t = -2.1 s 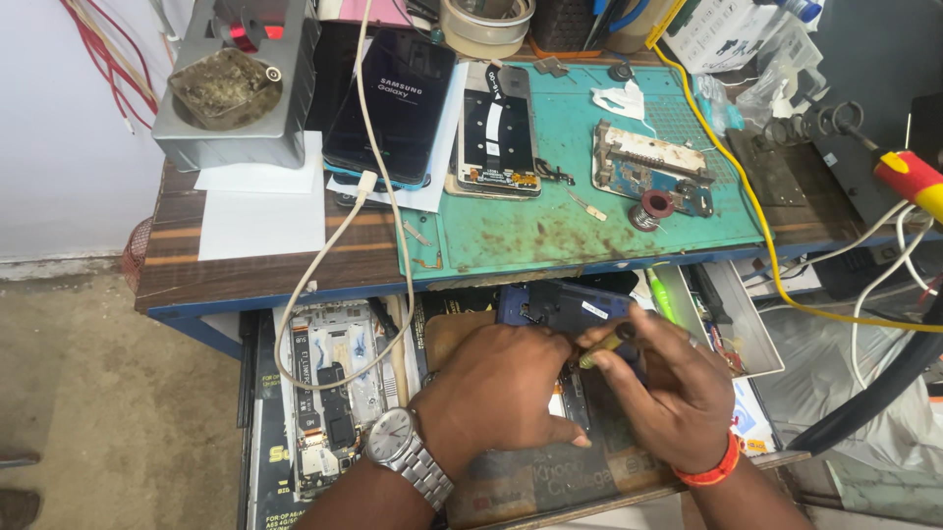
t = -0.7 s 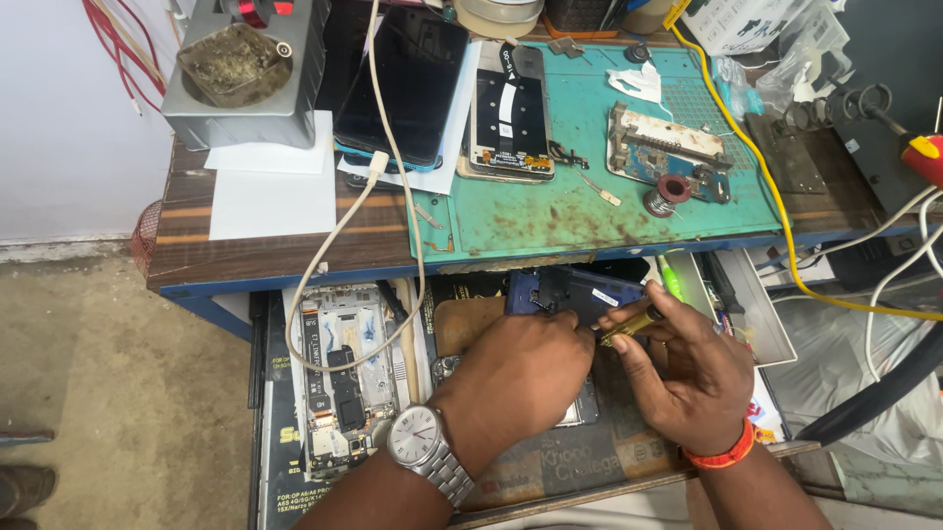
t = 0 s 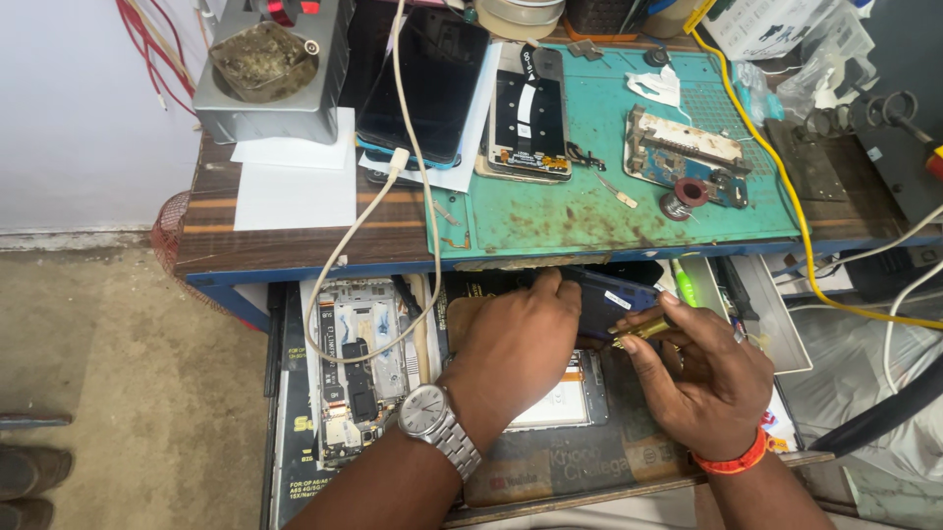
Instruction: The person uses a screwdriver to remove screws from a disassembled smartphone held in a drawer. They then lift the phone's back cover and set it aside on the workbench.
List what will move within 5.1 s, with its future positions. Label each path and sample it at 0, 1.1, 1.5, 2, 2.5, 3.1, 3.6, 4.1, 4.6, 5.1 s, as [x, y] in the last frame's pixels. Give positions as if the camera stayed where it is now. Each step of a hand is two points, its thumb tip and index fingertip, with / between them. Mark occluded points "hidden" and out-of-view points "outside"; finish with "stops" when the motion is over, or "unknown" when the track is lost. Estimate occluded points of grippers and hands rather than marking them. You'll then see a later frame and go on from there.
yellow-green screwdriver: [645, 330] [640, 331] [632, 332] [635, 328] [638, 322] [639, 326] [645, 328] [646, 323] [665, 375] [648, 379]
left hand: [550, 325]/[555, 306] [593, 423]/[588, 348] [591, 426]/[588, 348] [590, 426]/[583, 349] [592, 430]/[585, 348] [593, 427]/[587, 345] [595, 414]/[588, 349] [587, 360]/[581, 360] [582, 347]/[584, 332] [560, 330]/[565, 307]
right hand: [630, 343]/[664, 294] [643, 334]/[657, 286] [626, 340]/[637, 295] [631, 341]/[650, 279] [643, 328]/[663, 270] [654, 330]/[677, 278] [632, 337]/[664, 278] [645, 338]/[675, 272] [664, 389]/[712, 335] [645, 393]/[685, 337]

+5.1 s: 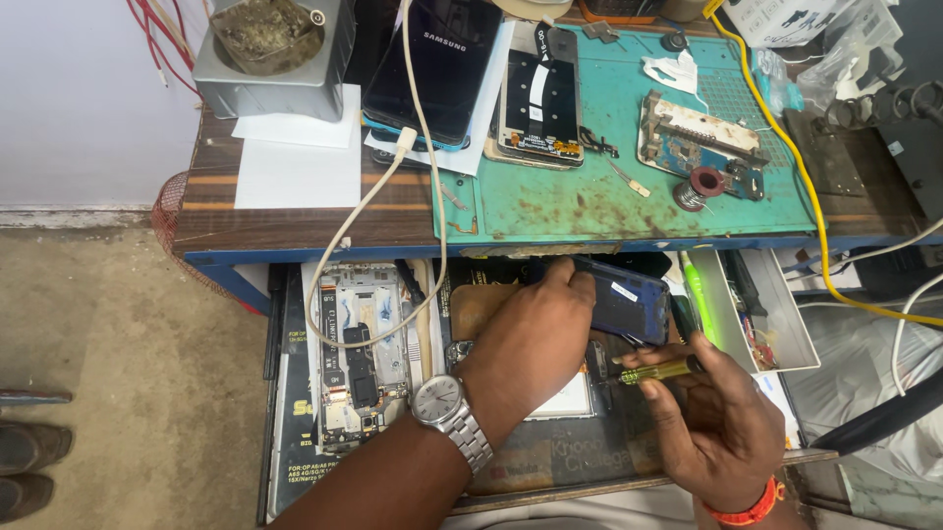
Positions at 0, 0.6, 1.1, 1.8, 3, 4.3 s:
yellow-green screwdriver: [656, 371] [632, 380] [647, 360] [644, 365] [673, 370] [668, 374]
opened smartphone with black screen: [550, 392] [550, 392] [535, 396] [535, 399] [535, 379] [535, 379]
left hand: [567, 320]/[573, 296] [583, 340]/[590, 328] [573, 374]/[586, 372] [568, 389]/[589, 380] [579, 382]/[570, 375] [567, 305]/[573, 281]
right hand: [652, 385]/[697, 330] [631, 390]/[643, 342] [660, 375]/[675, 316] [644, 379]/[672, 321] [666, 388]/[721, 320] [655, 387]/[706, 334]

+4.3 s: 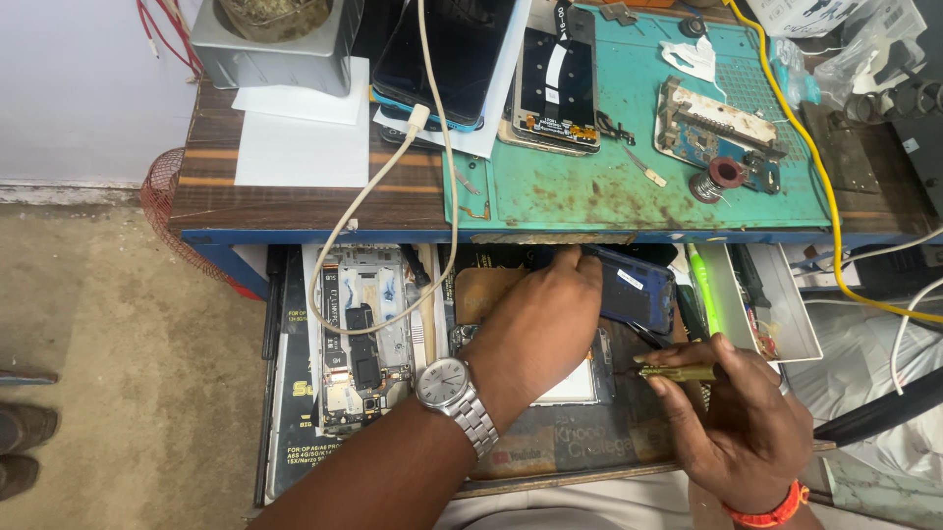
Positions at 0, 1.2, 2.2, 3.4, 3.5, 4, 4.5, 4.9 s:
yellow-green screwdriver: [676, 372] [661, 357] [668, 361] [683, 362] [688, 363] [700, 364] [678, 388] [677, 391]
opened smartphone with black screen: [553, 377] [534, 370] [533, 372] [535, 373] [535, 373] [546, 378] stops
left hand: [573, 298]/[580, 274] [594, 421]/[589, 342] [597, 419]/[599, 335] [594, 388]/[602, 373] [593, 384]/[599, 377] [606, 378]/[602, 373] [600, 347]/[601, 333] [575, 296]/[574, 274]
right hand: [661, 385]/[719, 334] [666, 376]/[686, 317] [666, 366]/[700, 311] [685, 382]/[727, 311] [689, 384]/[737, 315] [696, 381]/[747, 314] [678, 406]/[719, 339] [672, 403]/[709, 345]

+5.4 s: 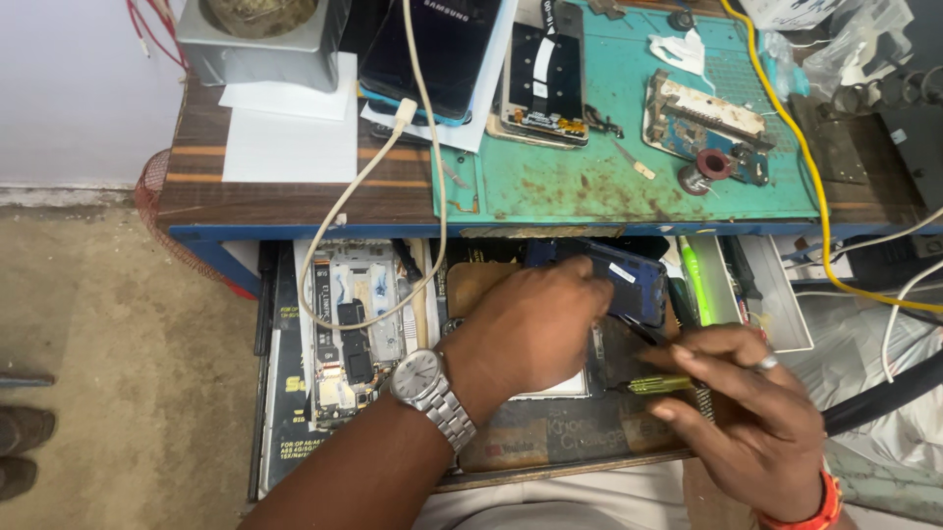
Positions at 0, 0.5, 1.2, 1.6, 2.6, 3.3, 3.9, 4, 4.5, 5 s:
yellow-green screwdriver: [659, 384] [667, 369] [663, 364] [665, 368] [664, 365] [682, 359] [688, 338] [686, 339] [663, 367] [660, 373]
opened smartphone with black screen: [542, 371] [528, 360] stops
left hand: [570, 326]/[589, 311] [583, 416]/[602, 350] [574, 398]/[600, 357] [579, 395]/[601, 350] [582, 391]/[604, 365] [599, 386]/[597, 375] [602, 372]/[601, 360] [614, 360]/[609, 344] [555, 281]/[555, 266] [573, 296]/[564, 281]
right hand: [661, 394]/[673, 339] [677, 378]/[699, 316] [669, 384]/[685, 325] [661, 379]/[697, 322] [658, 375]/[690, 317] [689, 378]/[733, 311] [685, 353]/[736, 294] [683, 353]/[734, 295] [665, 384]/[709, 327] [660, 380]/[702, 328]

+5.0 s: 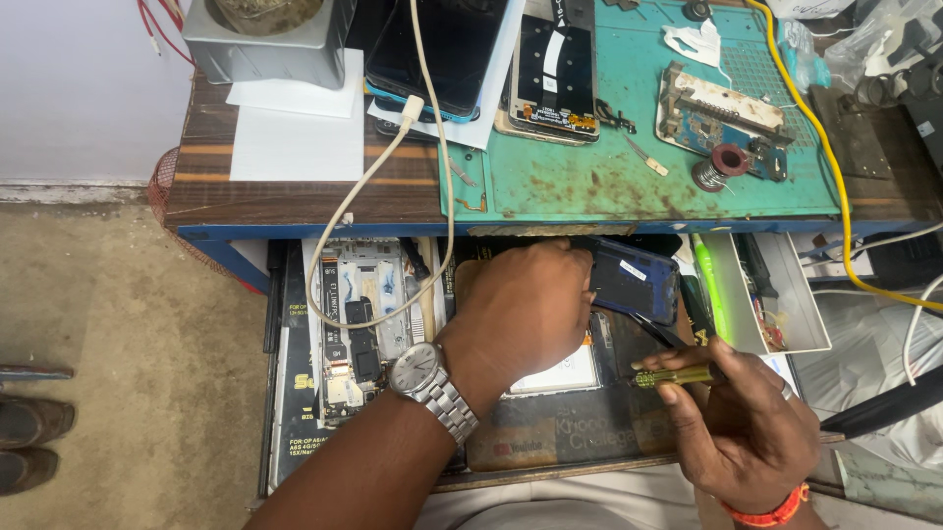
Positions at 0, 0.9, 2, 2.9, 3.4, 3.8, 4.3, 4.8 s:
yellow-green screwdriver: [672, 377] [660, 375] [659, 382] [658, 387] [704, 349] [717, 340] [666, 388] [650, 382]
left hand: [583, 297]/[574, 282] [578, 353]/[590, 327] [583, 353]/[593, 311] [584, 357]/[590, 314] [580, 361]/[600, 319] [587, 383]/[577, 382] [596, 385]/[585, 385] [585, 315]/[586, 294]
right hand: [671, 384]/[716, 333] [665, 394]/[686, 326] [665, 378]/[691, 319] [653, 386]/[689, 335] [711, 365]/[747, 296] [712, 347]/[753, 339] [645, 378]/[654, 354] [634, 373]/[636, 336]

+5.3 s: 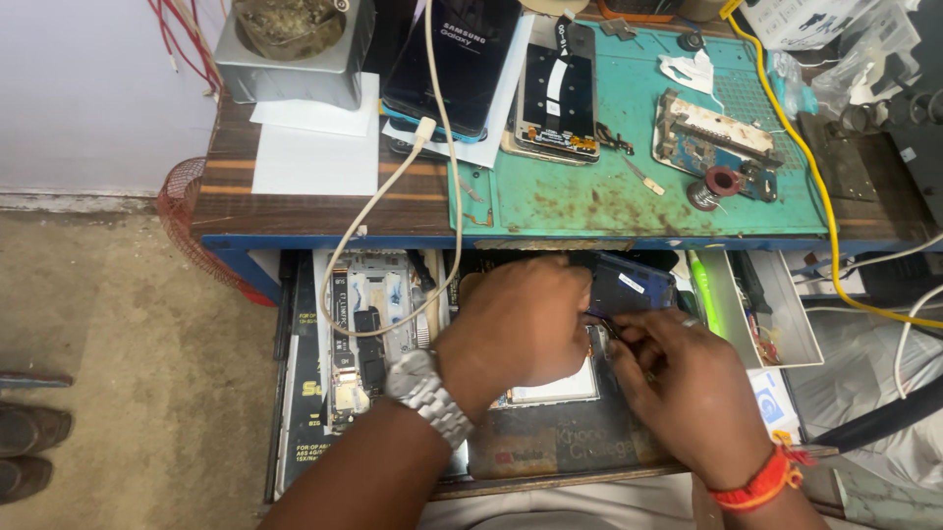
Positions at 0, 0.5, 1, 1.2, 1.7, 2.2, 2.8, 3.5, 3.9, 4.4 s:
opened smartphone with black screen: [542, 378] [536, 371] [532, 374] [528, 375] [547, 381] [579, 383] [631, 347] [630, 348] [562, 357] [533, 386]
small black phone cover piece: hidden hidden hidden hidden hidden hidden hidden hidden [647, 332] [642, 294]
left hand: [570, 331]/[569, 309] [564, 425]/[568, 318] [567, 421]/[565, 335] [566, 420]/[562, 332] [615, 383]/[582, 327] [642, 357]/[616, 300] [682, 403]/[666, 267] [673, 396]/[666, 268] [619, 265]/[639, 287] [603, 329]/[600, 352]
right hand: [616, 349]/[625, 328] [590, 340]/[609, 331] [589, 330]/[606, 324] [590, 334]/[603, 326] [621, 358]/[611, 322] [651, 344]/[659, 313] [701, 374]/[702, 323] [698, 373]/[704, 340] [660, 365]/[671, 339] [644, 299]/[644, 275]

